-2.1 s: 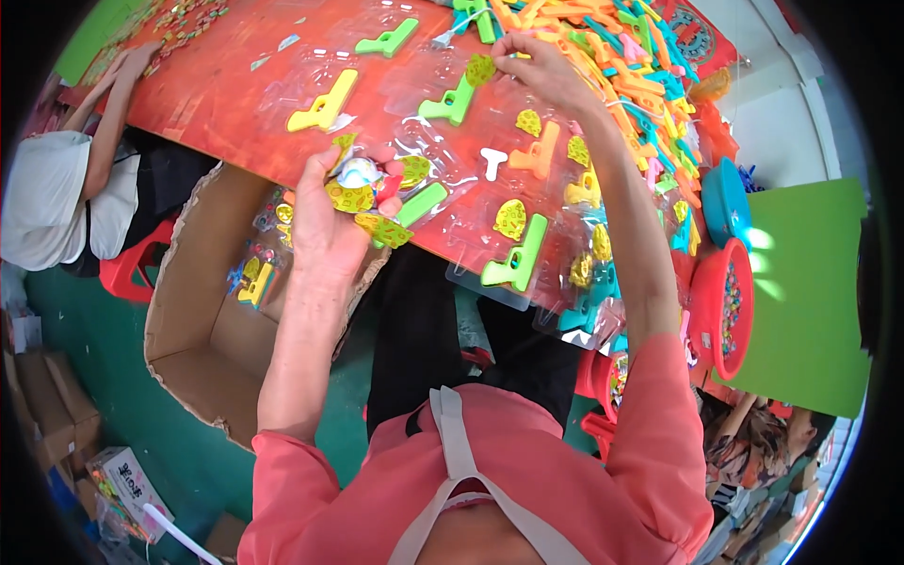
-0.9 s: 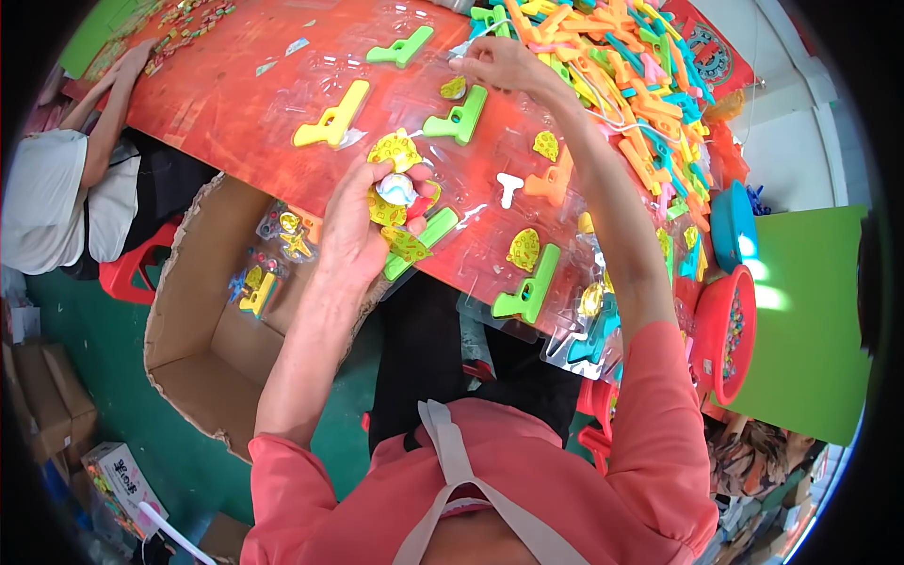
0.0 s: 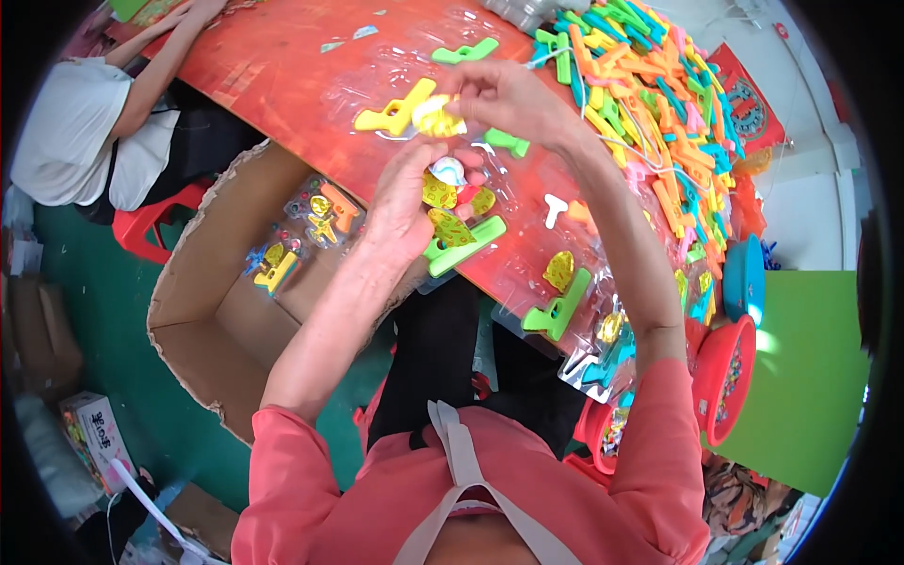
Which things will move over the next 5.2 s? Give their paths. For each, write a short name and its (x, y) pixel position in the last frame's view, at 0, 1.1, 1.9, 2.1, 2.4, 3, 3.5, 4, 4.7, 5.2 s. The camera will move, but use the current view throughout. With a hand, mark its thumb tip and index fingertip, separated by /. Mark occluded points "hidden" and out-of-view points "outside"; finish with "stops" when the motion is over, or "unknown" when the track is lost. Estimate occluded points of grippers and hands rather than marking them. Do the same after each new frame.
yellow translucent shield piece: (438, 119) (395, 80) stops
yellow translucent shield piece: (451, 227) (399, 247) (472, 198) stops
yellow translucent shield piece: (438, 192) (357, 247) (569, 77) (513, 33) (466, 27) stops
yellow translucent shield piece: hidden hidden (338, 186) (318, 168) (315, 171) (341, 230) (600, 411) (650, 437) (675, 320) (677, 288)
yellow translucent shield piece: (482, 202) hidden (332, 227) (324, 224) (320, 237) (360, 300) (563, 432) (578, 436) (571, 419) (571, 421)
left hand: (443, 145)/(456, 137) (316, 227)/(330, 201) (305, 169)/(340, 168) (298, 161)/(333, 161) (308, 180)/(326, 167) (350, 242)/(351, 222) (592, 417)/(600, 401) (607, 418)/(607, 415) (601, 402)/(599, 392) (603, 404)/(600, 395)
right hand: (449, 107)/(448, 102) (384, 303)/(385, 277) (572, 67)/(571, 60) (519, 24)/(525, 25) (469, 19)/(476, 20) (421, 186)/(415, 132) (619, 432)/(630, 417) (662, 443)/(664, 432) (687, 319)/(693, 301) (688, 285)/(687, 277)

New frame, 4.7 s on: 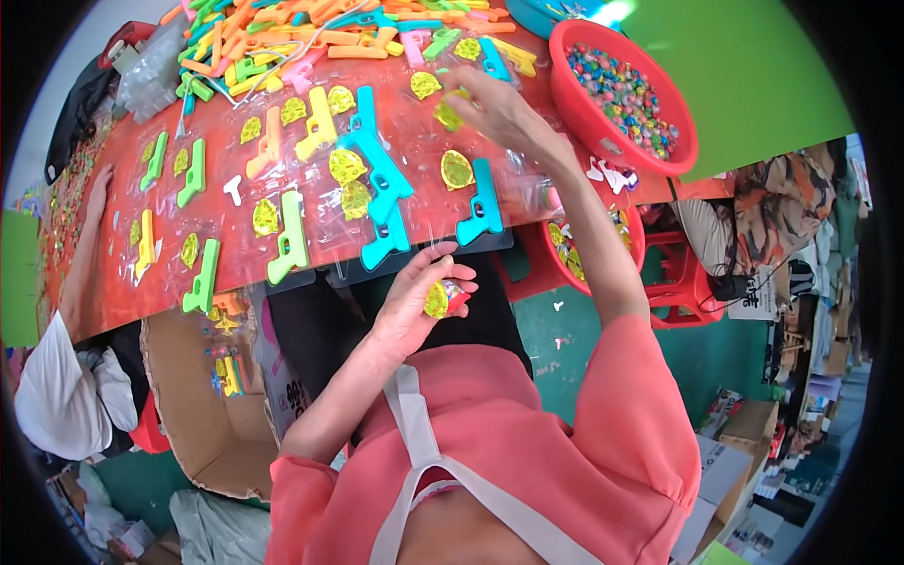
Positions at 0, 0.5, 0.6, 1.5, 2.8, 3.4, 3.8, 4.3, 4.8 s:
yellow translucent shield piece: (451, 112) (436, 85) (466, 55) (591, 224) (491, 58) (453, 0) (483, 21) (499, 55) hidden
yellow translucent shield piece: (438, 299) (439, 301) (436, 306) (504, 280) (435, 94) (380, 60) (341, 79) (374, 93) (428, 93)
teal toy gun in clear tray: (493, 59) (493, 59) (493, 59) (493, 59) (493, 59) (457, 22) (413, 21) (494, 67) (494, 67)
left hand: (445, 259)/(454, 248) (451, 258)/(459, 248) (451, 264)/(460, 255) (533, 238)/(530, 229) (447, 63)/(445, 67) (398, 23)/(401, 28) (356, 42)/(364, 42) (391, 55)/(397, 54) (448, 69)/(447, 73)
right hand: (454, 98)/(446, 78) (438, 72)/(435, 67) (472, 51)/(468, 54) (605, 213)/(601, 197) (491, 48)/(497, 50) outside (473, 12)/(470, 10) (485, 35)/(468, 27) (594, 193)/(604, 174)

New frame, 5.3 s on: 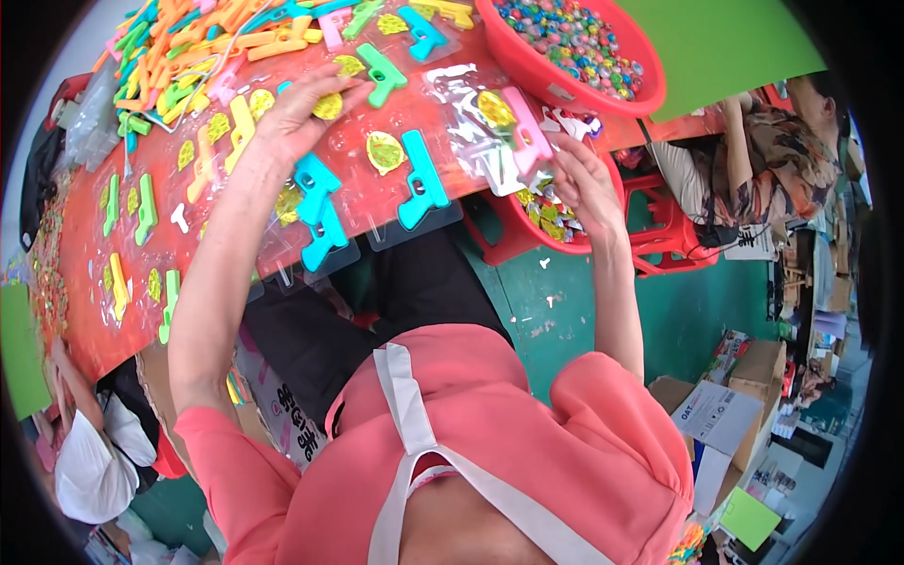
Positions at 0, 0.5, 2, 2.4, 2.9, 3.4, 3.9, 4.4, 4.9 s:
yellow translucent shield piece: (328, 106) (402, 92) (435, 127) (486, 225) (328, 145) (130, 163) (191, 69) (240, 75) (270, 77)
pink toy gun in clear tray: (525, 131) (611, 201) (488, 128) (493, 123) stops
left hand: (347, 78)/(346, 69) (426, 59)/(426, 82) (435, 125)/(437, 101) (458, 244)/(467, 224) (265, 328)/(261, 311) (178, 351)/(189, 340) (182, 333)/(192, 328) (249, 326)/(261, 310) (191, 215)/(205, 197)
right hand: (560, 153)/(546, 138) (635, 228)/(626, 211) (513, 169)/(518, 140) (485, 240)/(482, 216) (302, 161)/(294, 141) (113, 175)/(115, 168) (183, 71)/(190, 64) (229, 71)/(236, 74) (255, 76)/(261, 71)

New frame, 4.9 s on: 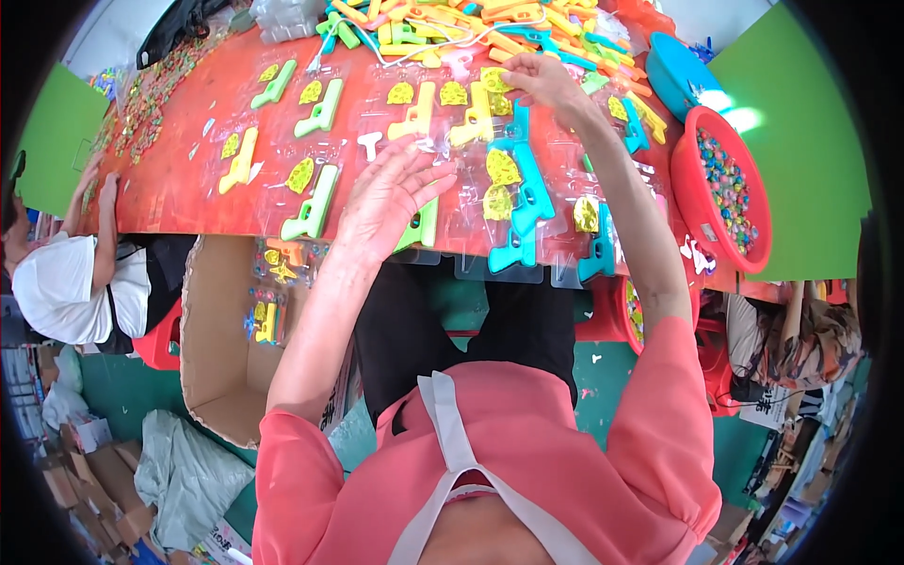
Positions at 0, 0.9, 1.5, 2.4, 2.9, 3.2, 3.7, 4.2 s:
yellow translucent shield piece: (496, 81) (531, 141) (740, 91) (722, 205) hidden hidden hidden hidden
left hand: (410, 148)/(419, 141) (454, 249)/(460, 232) (469, 293)/(474, 285) (491, 284)/(497, 278) (527, 302)/(533, 294) (534, 294)/(539, 292) (536, 281)/(541, 282) (521, 290)/(527, 289)
right hand: (499, 74)/(500, 72) (543, 140)/(541, 137) (752, 102)/(752, 92) (769, 187)/(770, 180) (769, 205)/(773, 197) (656, 279)/(662, 266) (636, 270)/(647, 249) (657, 242)/(665, 229)

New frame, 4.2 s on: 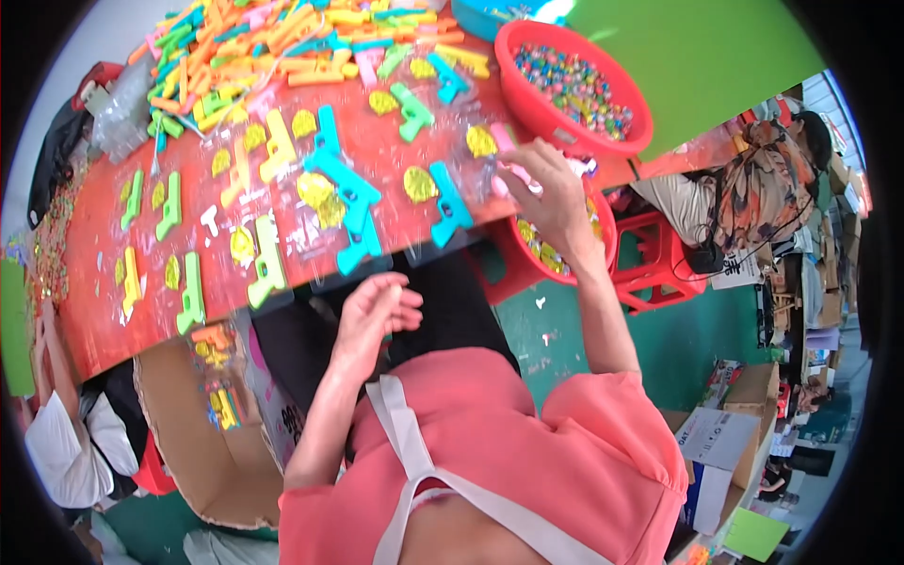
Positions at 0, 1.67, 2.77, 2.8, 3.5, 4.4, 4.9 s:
bunch of small white plastic sticks: hidden hidden (359, 6) (340, 19) (288, 198) (340, 341) (326, 313)
left hand: (393, 287)/(404, 282) (302, 193)/(312, 192) (264, 162)/(310, 151) (258, 156)/(308, 143) (249, 180)/(271, 152) (307, 311)/(342, 292) (295, 286)/(333, 263)
right hand: (507, 178)/(509, 161) (399, 20)/(404, 18) (367, 10)/(361, 15) (344, 31)/(337, 37) (285, 181)/(276, 179) (365, 324)/(346, 312) (353, 214)/(345, 206)

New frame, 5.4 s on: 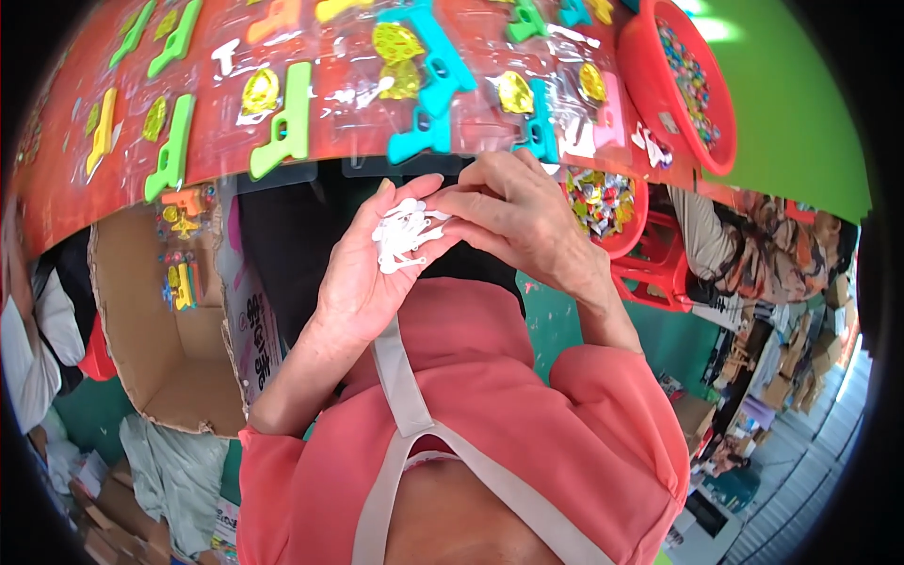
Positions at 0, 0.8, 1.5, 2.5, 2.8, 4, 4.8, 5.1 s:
bunch of small white plastic sticks: (404, 234) (453, 215) (480, 200) (475, 148) (473, 152) (445, 212) (418, 210) (408, 210)
small white plastic stick: (441, 216) hidden hidden hidden (595, 101) hidden hidden hidden
small white plastic stick: hidden hidden (517, 170) (586, 40) (586, 40) (586, 40) hidden hidden
small white plastic stick: hidden hidden hidden hidden hidden (519, 119) (481, 138) (481, 138)
left hand: (380, 183)/(437, 183) (443, 164)/(486, 168) (476, 147)/(516, 162) (472, 89)/(515, 106) (462, 88)/(511, 108) (439, 154)/(485, 160) unknown
right hand: (460, 234)/(454, 209) (498, 225)/(496, 209) (555, 176)/(559, 165) (562, 86)/(563, 73) (562, 1)/outside (546, 132)/(548, 121) (526, 19)/(531, 14) (500, 56)/(500, 43)

